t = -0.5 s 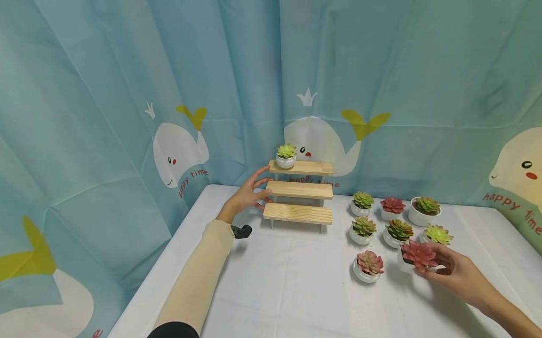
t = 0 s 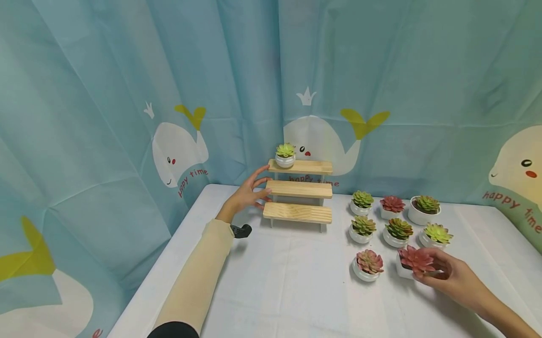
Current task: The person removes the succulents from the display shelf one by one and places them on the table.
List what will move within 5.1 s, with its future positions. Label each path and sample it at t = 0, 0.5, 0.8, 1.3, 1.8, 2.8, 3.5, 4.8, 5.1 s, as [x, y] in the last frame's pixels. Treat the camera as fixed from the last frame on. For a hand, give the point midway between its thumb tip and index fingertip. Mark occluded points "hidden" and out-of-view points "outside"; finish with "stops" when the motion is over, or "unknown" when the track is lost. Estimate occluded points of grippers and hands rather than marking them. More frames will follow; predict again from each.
right hand: [416, 268] [416, 269] [416, 268] [416, 269] [419, 265] [437, 218] [408, 179] [336, 153] [321, 151]

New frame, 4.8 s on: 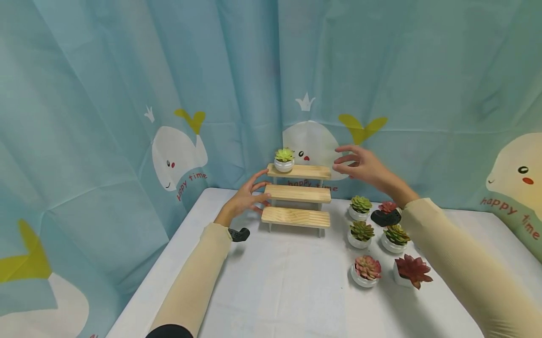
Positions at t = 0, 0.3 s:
right hand: [334, 158] [320, 156]

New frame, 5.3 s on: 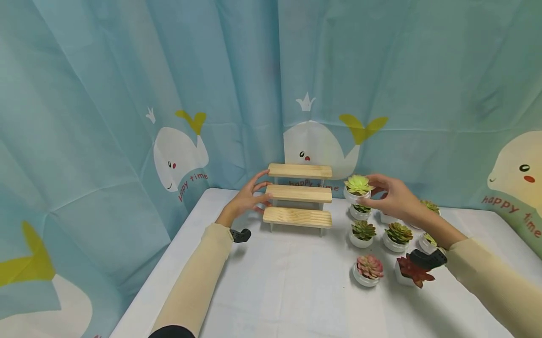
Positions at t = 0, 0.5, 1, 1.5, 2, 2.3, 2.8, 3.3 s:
light green succulent in round white pot: [357, 189] [407, 207] [448, 235] [465, 258] [451, 269] stops
right hand: [361, 190] [411, 210] [450, 236] [470, 259] [455, 269] stops

